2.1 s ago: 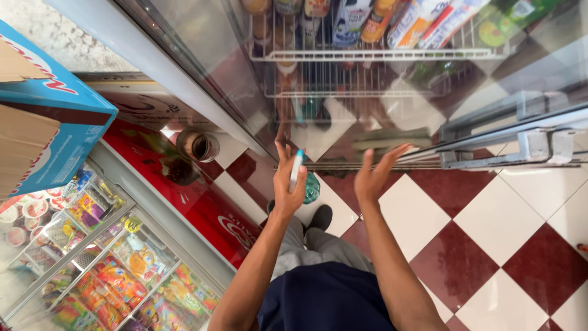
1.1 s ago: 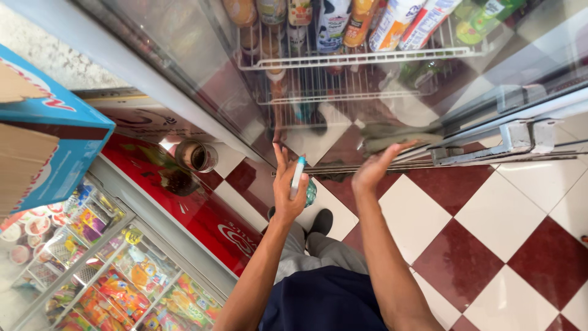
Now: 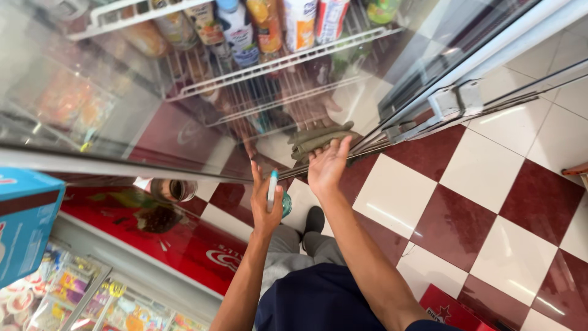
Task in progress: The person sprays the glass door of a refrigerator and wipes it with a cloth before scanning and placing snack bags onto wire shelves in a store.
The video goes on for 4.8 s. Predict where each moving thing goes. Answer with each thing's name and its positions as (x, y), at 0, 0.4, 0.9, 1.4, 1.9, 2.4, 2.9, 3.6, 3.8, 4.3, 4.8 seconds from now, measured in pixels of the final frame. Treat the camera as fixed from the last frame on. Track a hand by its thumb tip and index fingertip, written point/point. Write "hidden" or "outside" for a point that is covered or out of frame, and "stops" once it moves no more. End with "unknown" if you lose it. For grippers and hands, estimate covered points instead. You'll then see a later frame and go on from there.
teal spray bottle: (279, 200) (276, 203) (237, 203) (242, 202) (246, 209) (255, 202) (281, 198) (297, 189) (274, 207) (223, 297) outside
olive green cloth: (322, 141) (351, 139) (248, 149) (308, 133) (277, 157) (302, 147) (337, 155) (316, 146) (295, 158) (281, 241) (304, 286)
left hand: (278, 186)/(274, 172) (275, 190)/(272, 175) (232, 191)/(226, 177) (237, 188)/(234, 174) (239, 193)/(238, 180) (252, 188)/(250, 175) (279, 184)/(276, 170) (296, 177)/(290, 164) (270, 194)/(267, 182) (222, 272)/(237, 260) (270, 302)/(283, 287)
right hand: (349, 139)/(330, 129) (362, 131)/(358, 128) (276, 139)/(259, 137) (294, 151)/(318, 131) (283, 178)/(269, 162) (301, 181)/(290, 159) (342, 178)/(337, 158) (315, 148)/(315, 149) (294, 161)/(299, 159) (296, 246)/(286, 233) (319, 292)/(317, 279)

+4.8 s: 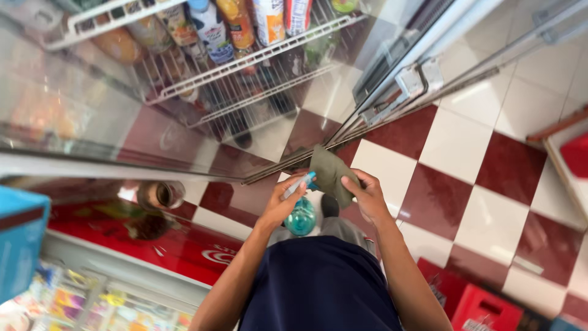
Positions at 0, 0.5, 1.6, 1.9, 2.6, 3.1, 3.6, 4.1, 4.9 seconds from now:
teal spray bottle: (300, 211) (289, 238) outside outside outside outside outside stops
olive green cloth: (331, 175) (310, 199) outside outside outside outside outside outside outside
left hand: (304, 184)/(312, 177) (290, 212)/(290, 204) outside outside outside outside outside outside outside
right hand: (343, 179)/(340, 174) (322, 200)/(329, 196) outside outside outside outside outside outside outside

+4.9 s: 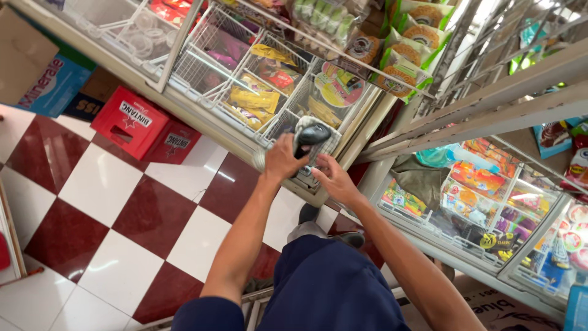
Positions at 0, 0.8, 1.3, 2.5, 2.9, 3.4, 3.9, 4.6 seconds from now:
black barcode scanner: (310, 139) (362, 207) (453, 257) outside outside outside outside outside
white checkered cloth: (312, 147) (357, 185) (404, 228) (497, 216) stops
left hand: (308, 158)/(294, 141) (358, 191)/(369, 186) (427, 227)/(435, 225) outside outside outside outside outside
right hand: (313, 171)/(317, 157) (348, 216)/(373, 186) (430, 251)/(439, 244) outside outside outside outside outside

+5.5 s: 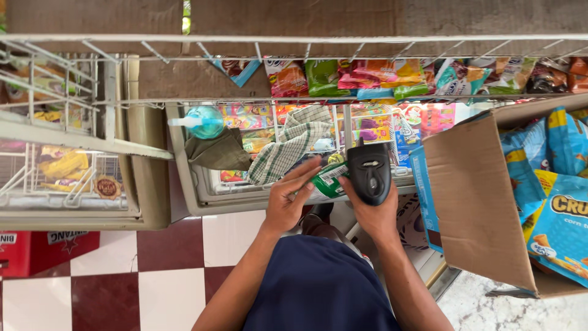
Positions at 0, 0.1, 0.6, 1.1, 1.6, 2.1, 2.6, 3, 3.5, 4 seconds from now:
black barcode scanner: (369, 173) (369, 169) (345, 160) (312, 175) (304, 177) (347, 163) (452, 183) outside outside outside
green Rosta snack bag: (326, 182) (326, 182) (300, 162) (282, 156) (279, 161) (306, 156) (394, 167) (526, 183) outside outside
left hand: (313, 184)/(319, 168) (314, 185)/(319, 167) (289, 170)/(289, 172) (271, 161)/(270, 166) (268, 165)/(267, 168) (304, 187)/(302, 186) (371, 177)/(380, 138) (512, 191)/(554, 159) outside outside
right hand: (341, 181)/(351, 177) (341, 176)/(350, 173) (329, 171)/(338, 160) (301, 191)/(305, 173) (292, 194)/(299, 178) (340, 163)/(340, 153) (406, 190)/(432, 173) (535, 210)/(579, 207) outside outside

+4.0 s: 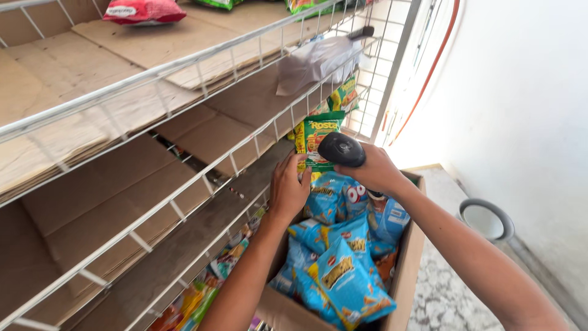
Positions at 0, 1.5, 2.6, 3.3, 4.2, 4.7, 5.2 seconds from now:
black barcode scanner: (342, 150) (333, 127) (334, 229) (321, 259) outside outside outside
green Rosta snack bag: (319, 141) (322, 118) hidden hidden hidden hidden hidden
blue Crunchy snack bag: (349, 283) (349, 283) (349, 283) (311, 301) outside outside outside
left hand: (309, 168)/(304, 157) (328, 151)/(313, 141) (340, 279)/(323, 244) (275, 305)/(272, 299) outside outside outside
right hand: (336, 168)/(340, 154) (339, 145)/(336, 119) (361, 240)/(346, 217) (316, 285)/(311, 257) outside outside outside

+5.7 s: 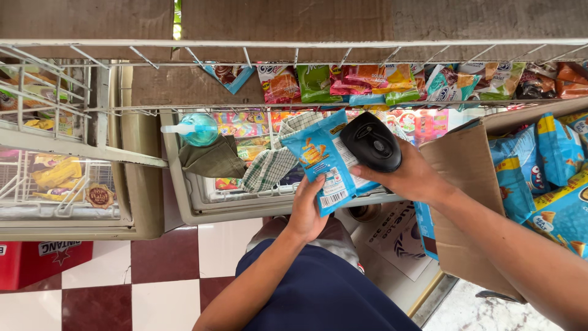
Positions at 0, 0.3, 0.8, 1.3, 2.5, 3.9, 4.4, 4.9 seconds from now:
black barcode scanner: (371, 143) (368, 140) (365, 144) (346, 195) (377, 157) hidden hidden hidden
blue Crunchy snack bag: (326, 161) (330, 165) (302, 162) (289, 159) (314, 164) hidden hidden hidden
left hand: (321, 177)/(328, 163) (341, 197)/(297, 154) (327, 204)/(307, 163) (325, 198)/(296, 156) (334, 194)/(309, 146) unknown
right hand: (355, 173)/(360, 148) (352, 171)/(358, 140) (349, 174)/(358, 150) (342, 225)/(347, 205) (352, 188)/(347, 161) unknown

